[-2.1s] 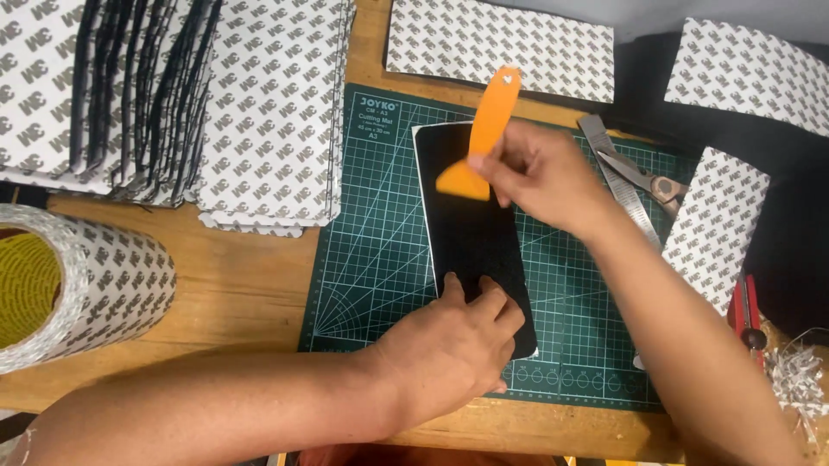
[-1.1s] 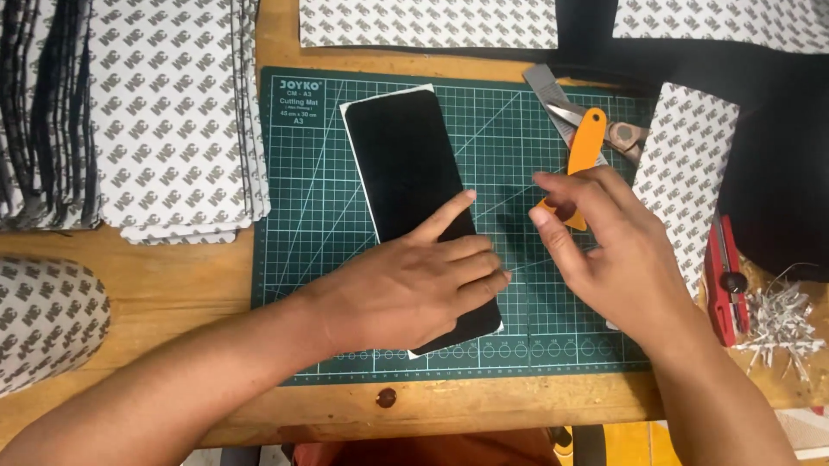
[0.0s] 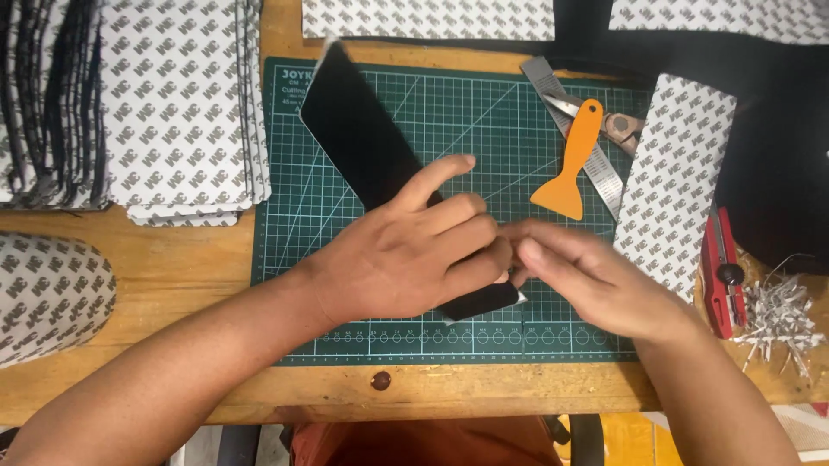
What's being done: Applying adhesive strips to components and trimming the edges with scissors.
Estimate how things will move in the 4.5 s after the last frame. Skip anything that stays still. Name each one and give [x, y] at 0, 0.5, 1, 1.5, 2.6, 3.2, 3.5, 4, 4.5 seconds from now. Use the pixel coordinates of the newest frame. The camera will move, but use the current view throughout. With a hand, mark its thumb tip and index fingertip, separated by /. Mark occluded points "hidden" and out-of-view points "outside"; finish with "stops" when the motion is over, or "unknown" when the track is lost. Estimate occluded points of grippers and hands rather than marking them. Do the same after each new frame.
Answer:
black panel with white 3M adhesive backing: [404, 194] [404, 203] [418, 231] [447, 230] [439, 228] stops
orange plastic scraper: [574, 160] [574, 160] [574, 160] [574, 152] [519, 175] [515, 268] [526, 314] [537, 294] [474, 225]
left hand: [494, 233]/[496, 247] [494, 243]/[507, 251] [430, 257]/[465, 251] [433, 322]/[459, 277] [423, 207]/[436, 160] [426, 204]/[435, 157] [425, 205]/[436, 156] [425, 198]/[438, 138] [445, 238]/[421, 177]
right hand: [521, 255]/[479, 253] [532, 253]/[525, 224] [607, 190]/[576, 175] [545, 194]/[579, 147] [490, 175]/[481, 165] [496, 276]/[481, 253] [509, 314]/[486, 290] [516, 293]/[502, 258] [495, 232]/[459, 192]

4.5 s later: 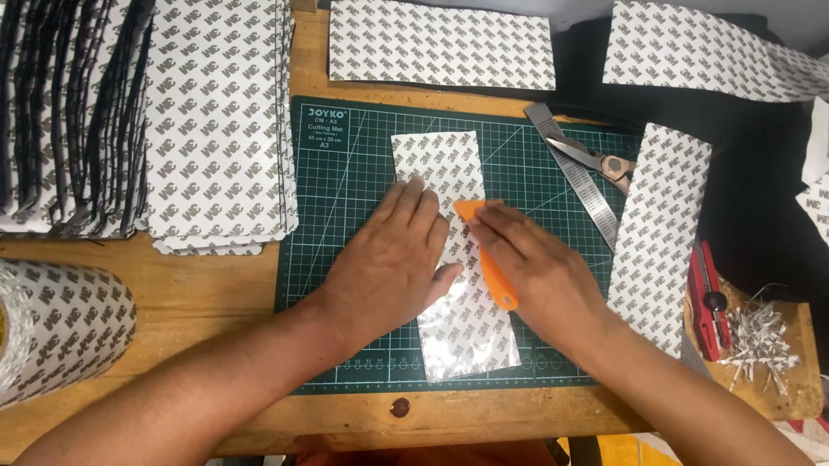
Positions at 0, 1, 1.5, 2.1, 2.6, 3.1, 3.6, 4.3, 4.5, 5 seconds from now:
orange plastic scraper: [488, 255] [460, 194] [443, 189] [422, 178] [426, 155] [462, 228] [456, 393] [580, 198] stops
left hand: [462, 267]/[440, 209] [463, 265]/[440, 217] [463, 263]/[443, 212] [463, 264]/[440, 227] [465, 264]/[440, 222] [403, 184]/[424, 159] [418, 200]/[426, 172] [445, 215]/[421, 149] [442, 216]/[417, 147] [450, 210]/[418, 133]
right hand: [507, 261]/[476, 224] [475, 204]/[448, 168] [456, 195]/[433, 163] [448, 188]/[415, 157] [445, 169]/[414, 130] [474, 233]/[449, 203] [458, 416]/[435, 362] [518, 233]/[537, 176] [486, 209]/[504, 168] [490, 206]/[490, 182]

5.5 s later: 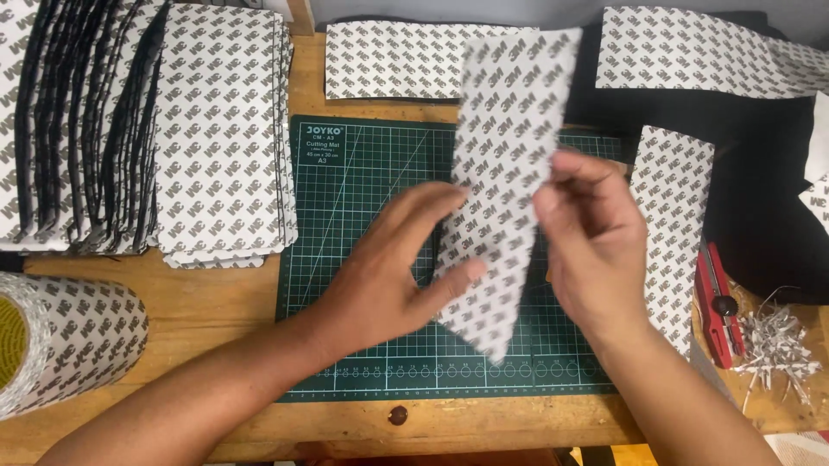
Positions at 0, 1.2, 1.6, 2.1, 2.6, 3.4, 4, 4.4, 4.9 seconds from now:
black panel with white 3M adhesive backing: [505, 192] [491, 193] [520, 185] [498, 199] [463, 272] [476, 264] [473, 274] stops
left hand: [477, 273]/[467, 191] [444, 242]/[461, 211] [442, 226]/[449, 218] [419, 205]/[432, 194] [415, 249]/[412, 225] [416, 250]/[412, 232] [408, 303]/[400, 263] [429, 298]/[415, 253] [443, 311]/[423, 249]
right hand: [540, 203]/[550, 167] [549, 187]/[551, 162] [590, 173]/[604, 156] [634, 140]/[632, 130] [583, 263]/[588, 236] [593, 276]/[598, 241] [590, 303]/[600, 259] [591, 301]/[596, 263] [594, 305]/[603, 261]

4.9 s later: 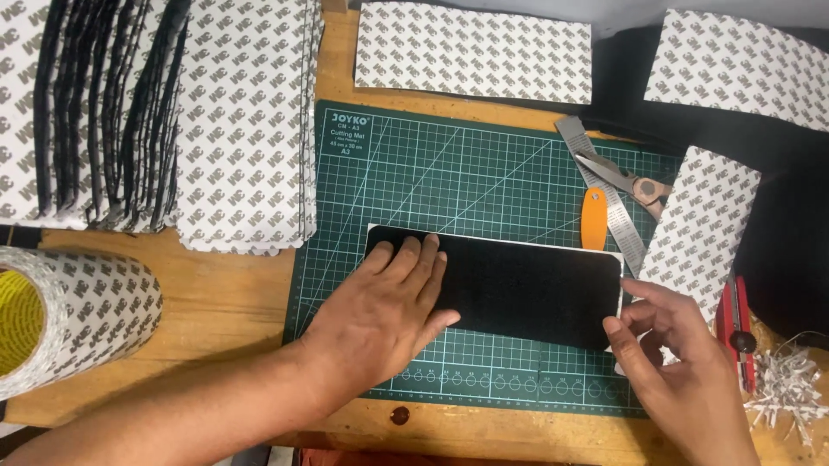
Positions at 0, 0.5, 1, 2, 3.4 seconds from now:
black panel with white 3M adhesive backing: [492, 286] [499, 313] [523, 327] [450, 270] [451, 267]
left hand: [457, 321]/[442, 254] [456, 343]/[447, 268] [468, 359]/[458, 274] [452, 287]/[441, 205] [474, 287]/[478, 220]
right hand: [610, 330]/[625, 285] [625, 375]/[623, 335] [635, 400]/[638, 378] [526, 463]/[502, 421] [684, 407]/[723, 389]

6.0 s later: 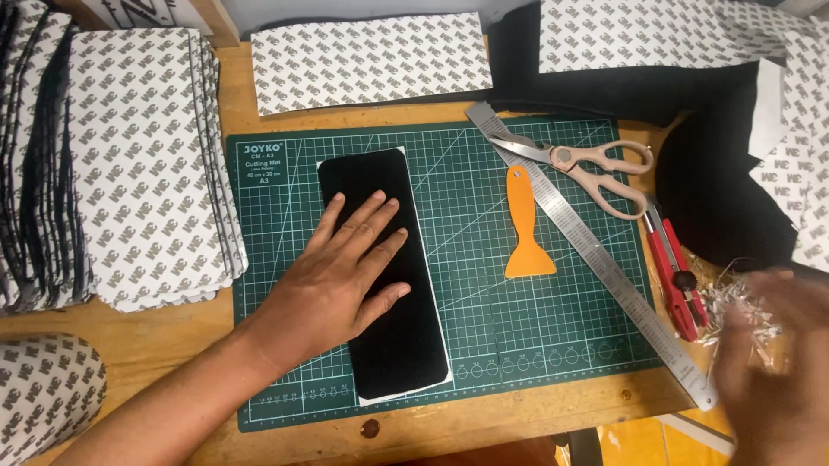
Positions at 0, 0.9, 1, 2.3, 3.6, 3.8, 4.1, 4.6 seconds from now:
black panel with white 3M adhesive backing: [383, 272] [384, 273] [383, 273] [379, 274] [365, 292] [368, 294] [372, 305] [375, 313]
orange plastic scraper: [523, 223] [547, 205] [569, 204] [548, 224] stops
beige-handled scissors: [567, 158] [567, 158] [567, 158] [567, 158] [568, 154] [572, 156] [577, 156] [476, 134]
steel ruler: [583, 246] [583, 246] [583, 246] [559, 245] [535, 259] stops
left hand: [409, 292]/[407, 232] [408, 291]/[407, 233] [409, 291]/[407, 233] [402, 288]/[396, 227] [403, 212]/[393, 148] [395, 204]/[392, 147] [395, 198]/[408, 152] [406, 205]/[413, 149]
right hand: [679, 308]/[706, 294] [539, 282]/[550, 235] [567, 262]/[599, 226] [605, 297]/[617, 260] [589, 190]/[598, 144] [599, 192]/[610, 141] [565, 198]/[565, 171] [433, 206]/[447, 150]

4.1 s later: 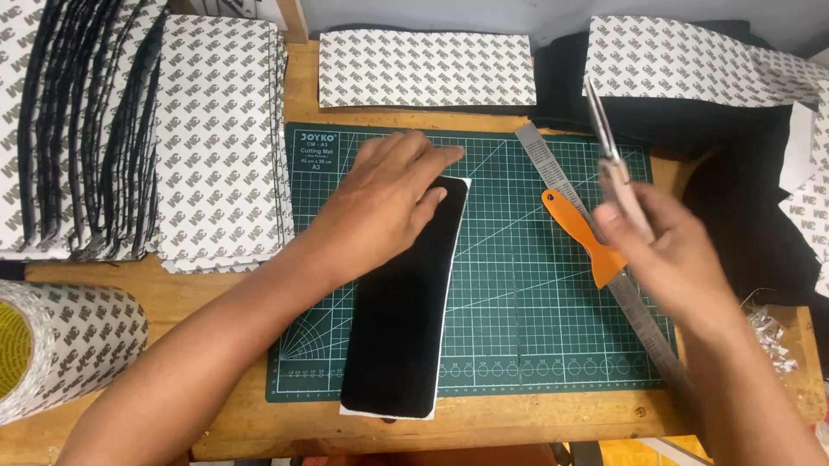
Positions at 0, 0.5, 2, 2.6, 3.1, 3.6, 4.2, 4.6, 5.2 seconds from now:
beige-handled scissors: [614, 175] [523, 144] [516, 212] [494, 219] [491, 219] stops
left hand: [440, 195]/[458, 154] [453, 201]/[468, 149] [417, 197]/[423, 195] [420, 198]/[427, 195] stops
right hand: [600, 213]/[599, 190] [475, 206]/[493, 156] [544, 285]/[505, 221] [532, 290]/[488, 230] [517, 291]/[490, 229] [510, 287]/[489, 228] stops

